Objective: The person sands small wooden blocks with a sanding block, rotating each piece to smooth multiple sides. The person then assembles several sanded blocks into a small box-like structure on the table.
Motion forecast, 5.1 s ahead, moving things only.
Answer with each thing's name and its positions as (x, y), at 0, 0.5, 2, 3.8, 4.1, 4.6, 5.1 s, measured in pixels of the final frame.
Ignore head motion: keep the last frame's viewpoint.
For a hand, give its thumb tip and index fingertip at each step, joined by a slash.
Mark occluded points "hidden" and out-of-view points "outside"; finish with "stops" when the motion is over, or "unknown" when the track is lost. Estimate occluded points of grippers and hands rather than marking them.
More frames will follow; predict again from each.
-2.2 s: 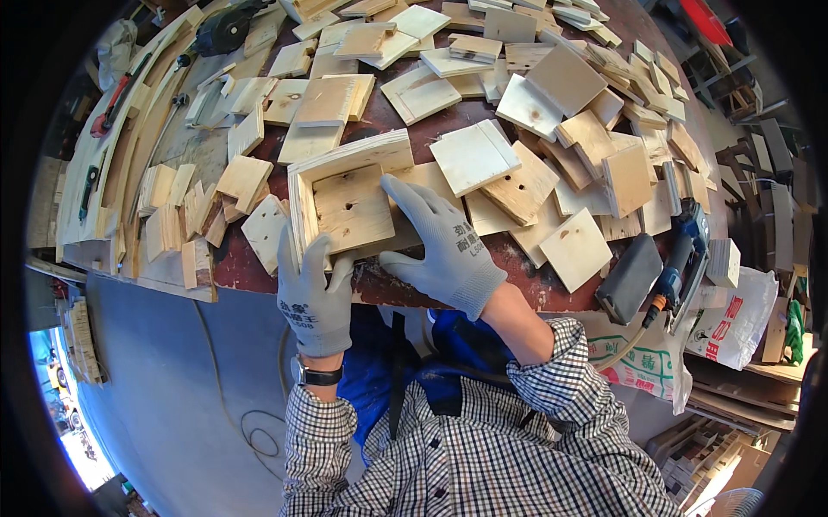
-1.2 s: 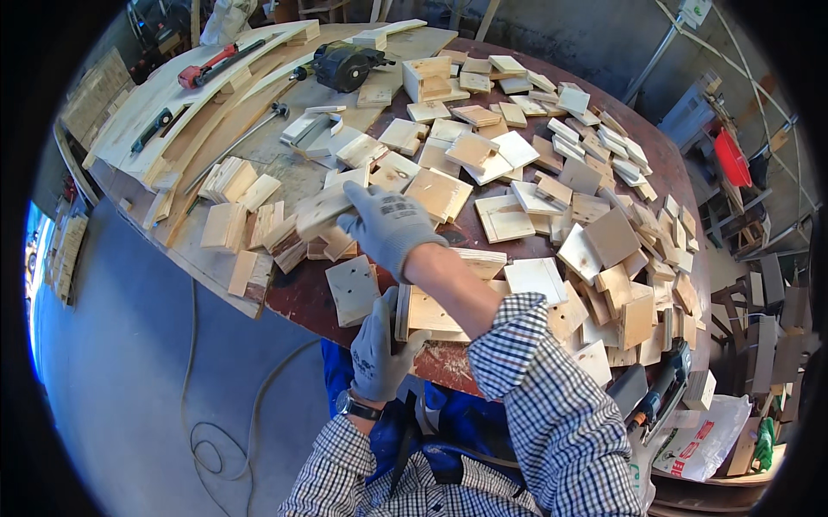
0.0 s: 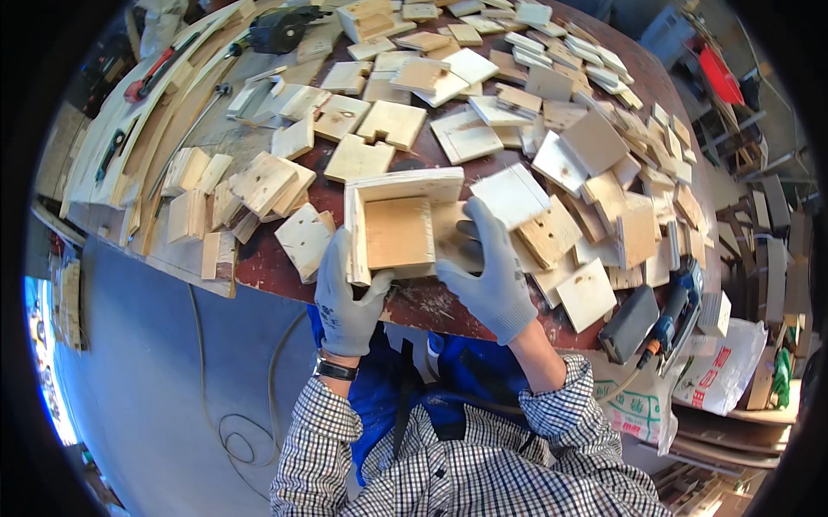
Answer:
tan wooden block with drilled holes: (549, 233) (549, 233) (549, 233) (391, 226) (392, 223) (387, 218) (402, 222)
left hand: (388, 274)/(338, 235) (384, 274)/(321, 235) (387, 268)/(326, 233) (390, 268)/(334, 234) (390, 265)/(334, 230) (393, 264)/(335, 230) (405, 265)/(353, 230)
right hand: (436, 271)/(465, 204) (426, 271)/(434, 212) (531, 265)/(575, 219) (425, 262)/(429, 200) (436, 242)/(429, 202) (427, 224)/(431, 192) (423, 255)/(414, 205)

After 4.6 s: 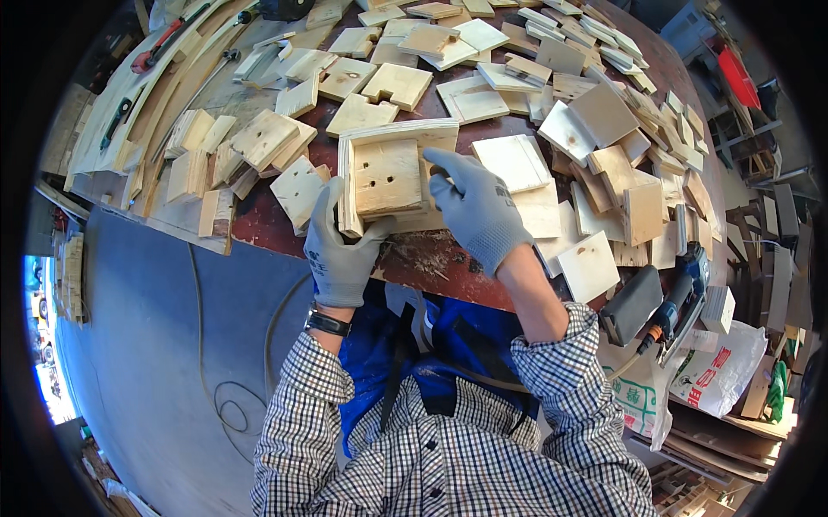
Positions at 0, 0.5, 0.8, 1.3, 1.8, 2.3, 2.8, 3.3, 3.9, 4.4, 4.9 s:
plain tan square wooden block: (393, 184) (393, 184) (393, 184) (393, 184) (393, 184) (393, 184) (390, 174) (514, 223) (477, 250) stops
tan wooden block with drilled holes: (388, 176) (403, 178) (363, 81) (264, 138) stops
pale wooden block with drilled holes: (298, 191) (298, 191) (298, 191) (302, 196) (291, 199) (319, 246) (341, 229) (411, 191) (386, 181) (386, 182) (417, 187)
left hand: (391, 223)/(334, 184) (404, 224)/(351, 185) (401, 233)/(346, 187) (333, 235)/(272, 201) (313, 221)/(267, 198) (327, 289)/(275, 227) (361, 272)/(305, 213) (406, 241)/(397, 170) (374, 228)/(376, 180) (386, 236)/(300, 193) (382, 221)/(342, 179)
right hand: (428, 181)/(435, 151) (421, 212)/(415, 160) (378, 123)/(379, 60) (343, 211)/(311, 180) (329, 203)/(308, 153) (381, 242)/(396, 178) (391, 198)/(422, 185) (538, 235)/(542, 227) (505, 253)/(510, 235) (483, 244)/(509, 209) (453, 197)/(436, 174)

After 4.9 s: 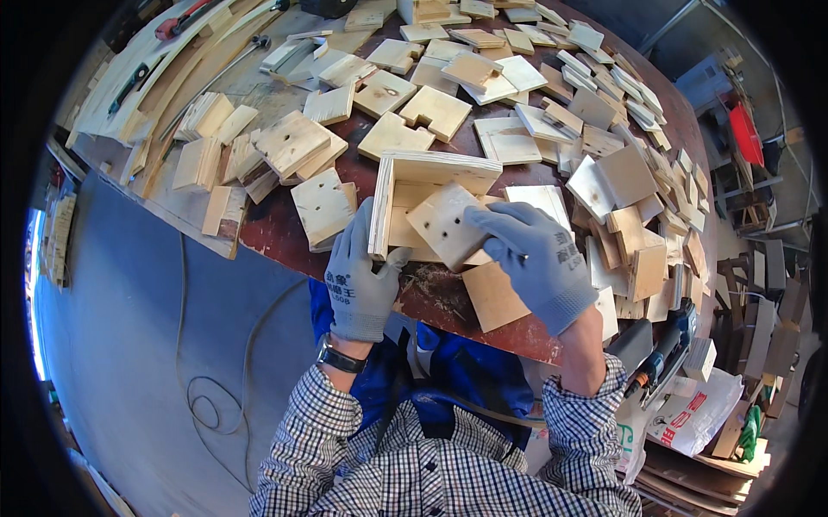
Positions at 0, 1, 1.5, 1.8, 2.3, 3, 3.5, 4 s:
plain tan square wooden block: (497, 296) (497, 296) (497, 296) (497, 296) (497, 296) (437, 255) (421, 211) (419, 213)
pale wooden block with drilled holes: (450, 225) (417, 198) (498, 210) (590, 289) (546, 344) (587, 255) (599, 259) (599, 259)
left hand: (402, 250)/(368, 200) (405, 246)/(360, 202) (401, 247)/(359, 207) (394, 246)/(356, 213) (475, 336)/(480, 279) (422, 287)/(437, 218) (407, 267)/(371, 211) (411, 252)/(369, 203)
right hand: (481, 239)/(468, 214) (437, 209)/(464, 184) (507, 241)/(526, 205) (587, 307)/(606, 291) (549, 365)/(572, 341) (588, 272)/(613, 267) (494, 285)/(525, 236) (441, 261)/(459, 201)

